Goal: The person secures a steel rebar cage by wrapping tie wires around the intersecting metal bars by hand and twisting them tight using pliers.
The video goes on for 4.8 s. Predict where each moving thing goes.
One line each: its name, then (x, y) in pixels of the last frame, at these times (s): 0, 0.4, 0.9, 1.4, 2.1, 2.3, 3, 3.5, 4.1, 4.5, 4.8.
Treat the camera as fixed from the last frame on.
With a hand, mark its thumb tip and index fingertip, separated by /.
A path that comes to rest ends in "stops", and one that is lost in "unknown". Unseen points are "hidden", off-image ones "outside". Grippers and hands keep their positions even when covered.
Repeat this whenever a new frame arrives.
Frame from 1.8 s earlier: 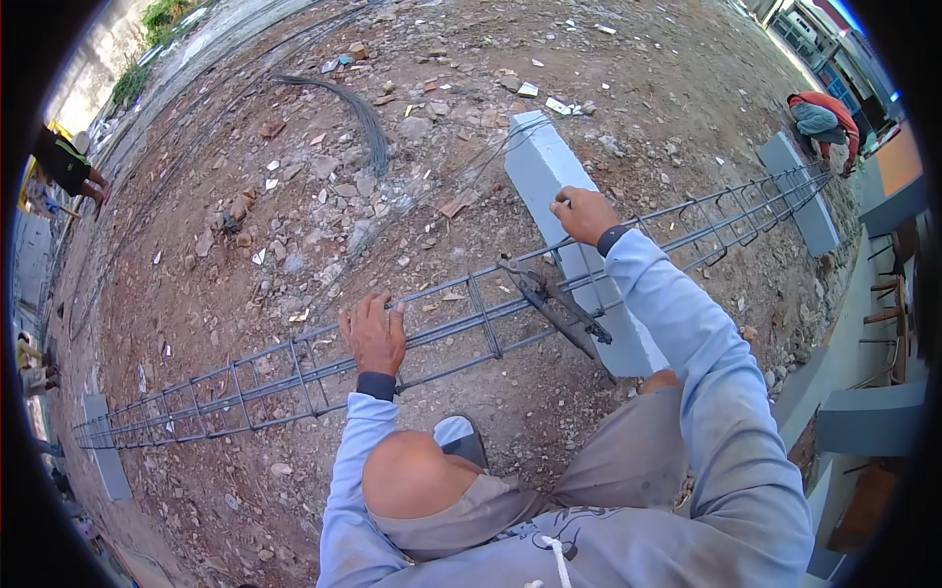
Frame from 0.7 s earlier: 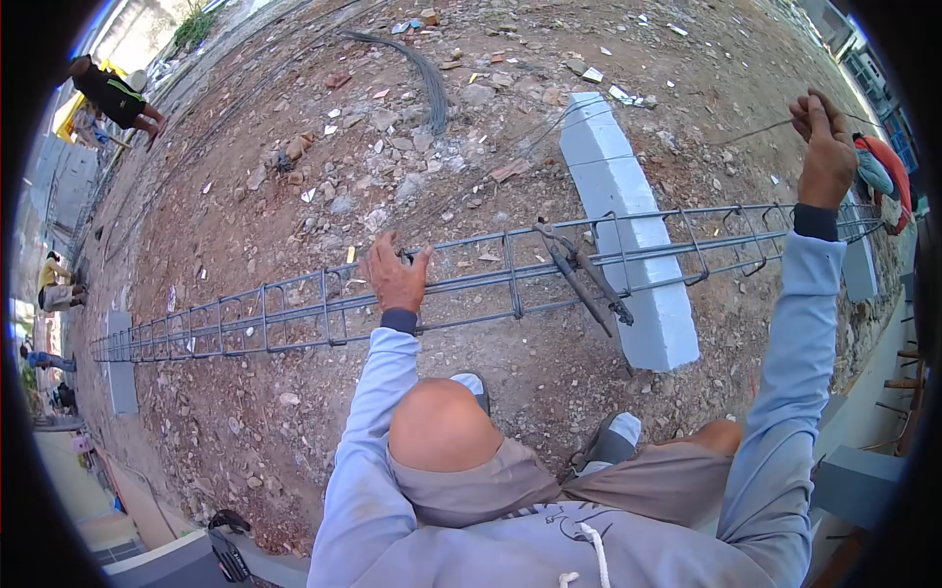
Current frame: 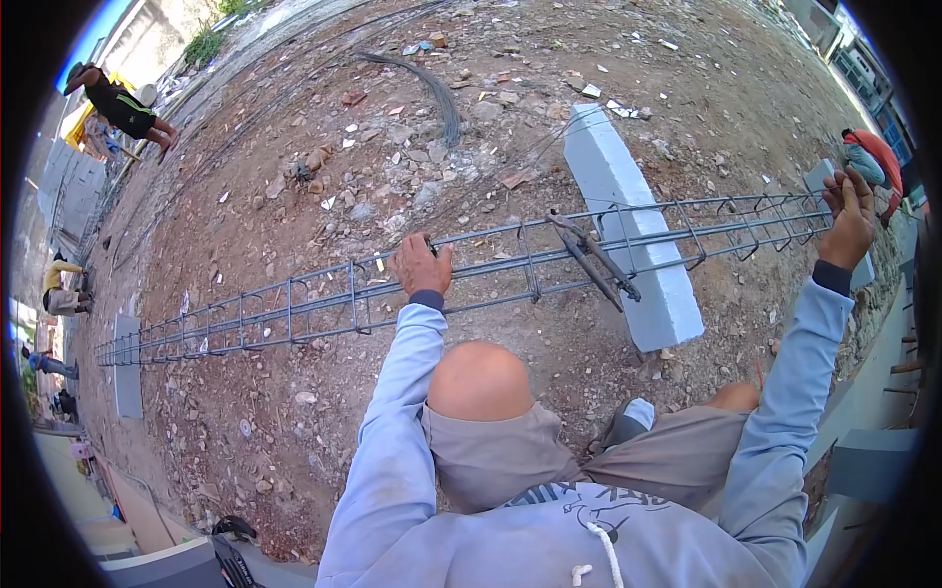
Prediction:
thin tie wire strand: (721, 218) (850, 291) (834, 290) (742, 283) (519, 271) (496, 273) (466, 283) (472, 272) (523, 272) (507, 281) (514, 285)
left hand: (448, 247)/(425, 237) (446, 252)/(428, 239) (515, 212)/(507, 214) (677, 290)/(672, 237) (466, 242)/(484, 253) (443, 248)/(456, 262) (370, 260)/(387, 262) (370, 254)/(389, 260) (329, 269)/(349, 267) (305, 282)/(324, 277) (315, 279)/(334, 274)

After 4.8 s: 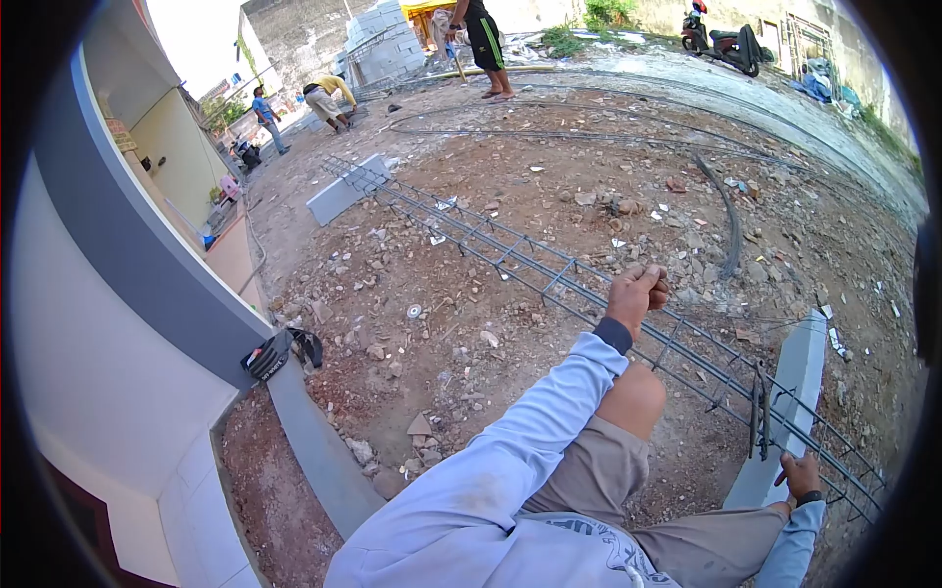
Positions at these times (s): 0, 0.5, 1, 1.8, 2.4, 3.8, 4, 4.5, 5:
dark metal pliers: (761, 409) (761, 409) (761, 409) (761, 409) (761, 406) (803, 457) stops
thin tie wire strand: (729, 370) (728, 382) (729, 400) (718, 386) (717, 392) (772, 341) (752, 356) (747, 358) (738, 355)
left hand: (652, 267)/(662, 274) (662, 270)/(670, 279) (657, 273)/(665, 282) (704, 308)/(704, 319) (704, 310)/(703, 319) (772, 322)/(768, 331) (749, 337)/(736, 343) (745, 352)/(739, 347) (738, 353)/(729, 353)
right hand: (784, 457)/(779, 482) (785, 488)/(781, 510) (773, 524)/(766, 544) (794, 449)/(793, 460) (749, 405)/(770, 394) (776, 361)/(775, 349) (757, 392)/(757, 388) (751, 384)/(751, 386) (742, 371)/(739, 371)

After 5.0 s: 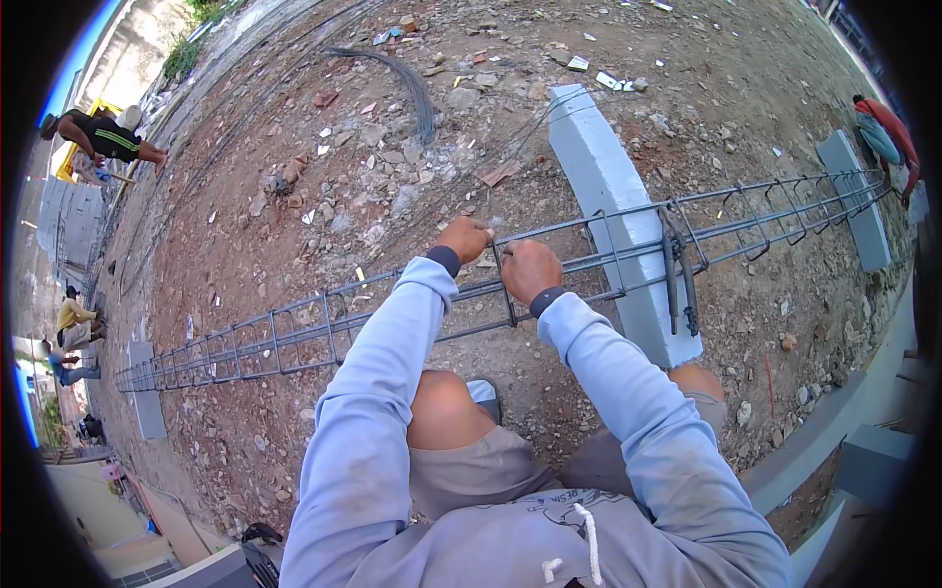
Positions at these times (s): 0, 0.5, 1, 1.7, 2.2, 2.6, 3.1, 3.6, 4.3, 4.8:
left hand: (493, 233)/(484, 237) (489, 227)/(483, 231) (484, 223)/(479, 228) (476, 255)/(485, 246) (486, 252)/(486, 247) (493, 256)/(485, 250) (489, 257)/(481, 246) (489, 251)/(485, 244) (482, 238)/(477, 222) (485, 249)/(481, 223)
right hand: (511, 258)/(509, 257) (505, 251)/(509, 250) (502, 249)/(513, 252) (496, 244)/(506, 246) (497, 245)/(507, 249) (499, 244)/(503, 251) (499, 244)/(506, 252) (483, 234)/(499, 231) (499, 241)/(512, 242) (507, 250)/(516, 252)

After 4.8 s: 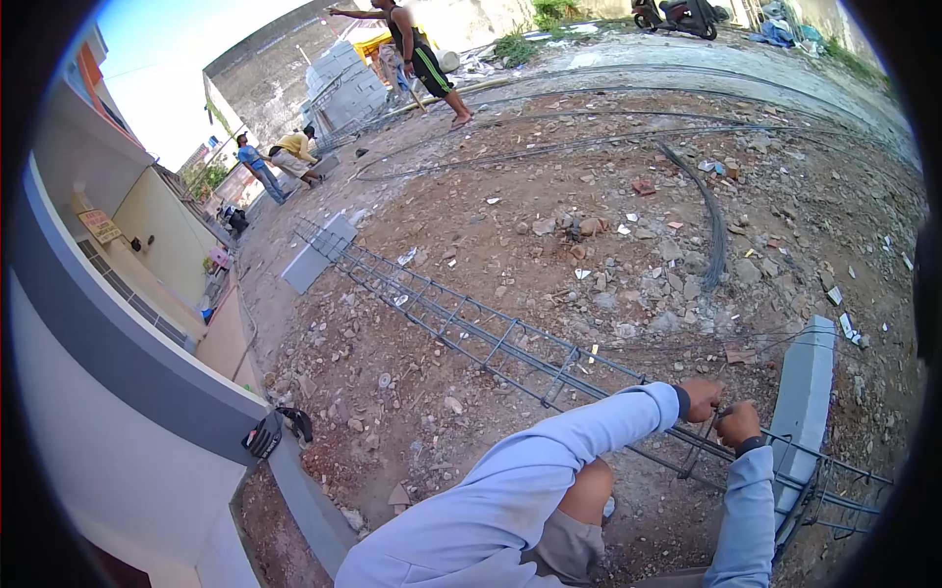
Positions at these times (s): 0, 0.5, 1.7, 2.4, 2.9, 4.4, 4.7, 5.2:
thin tie wire strand: (720, 410) (720, 413) (731, 397) (733, 400) (728, 382) (730, 386) (743, 376) (732, 389)
left hand: (706, 409)/(716, 388) (718, 420)/(716, 398) (715, 404)/(715, 393) (717, 405)/(718, 403) (719, 400)/(718, 402) (725, 411)/(724, 404) (732, 407)/(731, 395) (720, 420)/(718, 407)
right hand: (719, 420)/(721, 426) (717, 423)/(725, 423) (745, 392)/(744, 391) (743, 405)/(740, 404) (737, 378)/(733, 369) (780, 477)/(796, 467) (778, 485)/(795, 471) (776, 500)/(796, 474)

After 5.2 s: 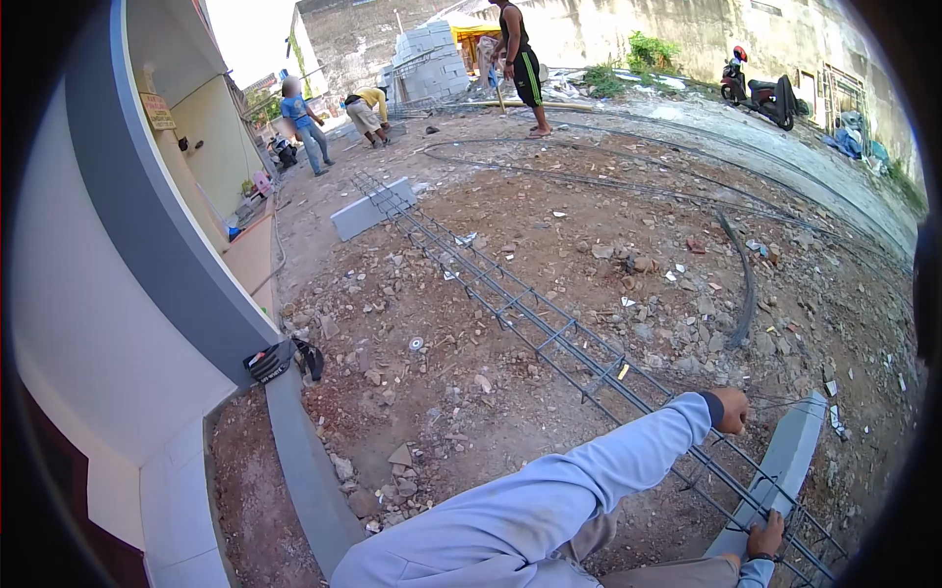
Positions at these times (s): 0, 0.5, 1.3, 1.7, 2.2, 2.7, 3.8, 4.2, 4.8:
dark metal pliers: (765, 532) (765, 532) (765, 532) (765, 532) (765, 532) (785, 538) (764, 418) (775, 418) (777, 410)
thin tie wire strand: (749, 412) (745, 403) (742, 401) (739, 414) (720, 417) (739, 420) (737, 429) (740, 411) (730, 429)
left hand: (736, 434)/(735, 425) (733, 423)/(732, 417) (729, 422)/(727, 414) (730, 421)/(727, 413) (725, 413)/(720, 407) (733, 428)/(739, 407) (753, 446)/(754, 425) (755, 399)/(742, 392) (736, 415)/(729, 410)
right hand: (754, 532)/(774, 513) (754, 532)/(774, 514) (755, 533)/(774, 514) (757, 527)/(772, 514) (773, 556)/(786, 558) (778, 552)/(791, 539) (791, 392)/(791, 389) (810, 397)/(809, 392) (798, 389)/(803, 382)

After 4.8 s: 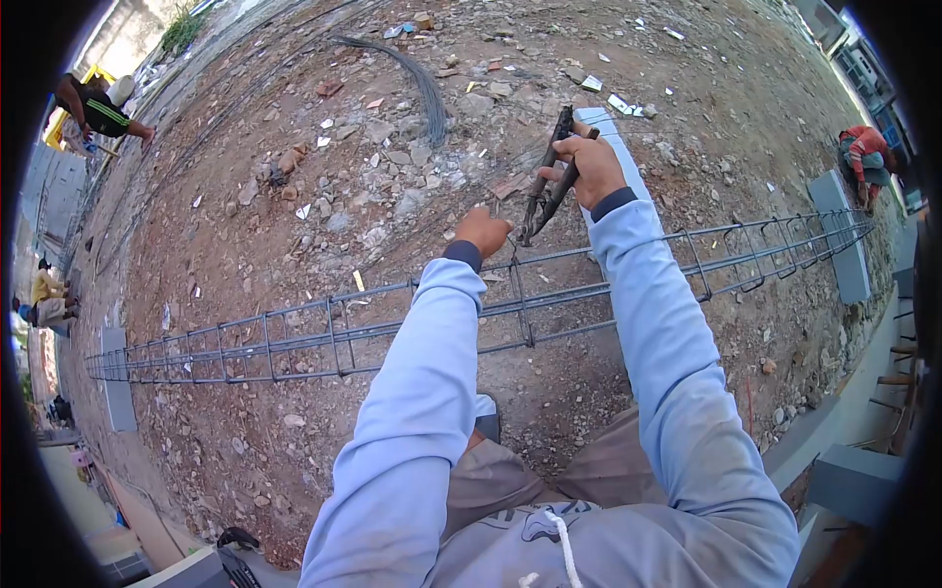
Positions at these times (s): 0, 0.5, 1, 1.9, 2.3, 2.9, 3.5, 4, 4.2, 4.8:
dark metal pliers: (551, 179) (538, 190) (543, 194) (523, 191) (513, 142) (517, 187) (504, 149) (483, 190) (492, 191) (492, 190)
thin tie wire strand: (512, 240) (508, 246) (505, 240) (501, 219) (506, 226) (515, 238) (510, 239) (505, 240) (503, 238) (470, 121)
left hand: (504, 223)/(490, 221) (493, 216)/(494, 218) (497, 215)/(498, 218) (505, 219)/(496, 215) (533, 197)/(504, 188) (539, 202)/(538, 202) (520, 191)/(505, 189) (511, 195)/(515, 191) (521, 203)/(526, 194) (522, 214)/(530, 196)
right hand: (559, 144)/(558, 127) (540, 148)/(536, 138) (561, 149)/(549, 140) (510, 112)/(510, 133) (493, 111)/(524, 136) (511, 121)/(491, 124) (478, 121)/(498, 130) (441, 153)/(472, 135) (459, 144)/(456, 141) (469, 144)/(459, 154)

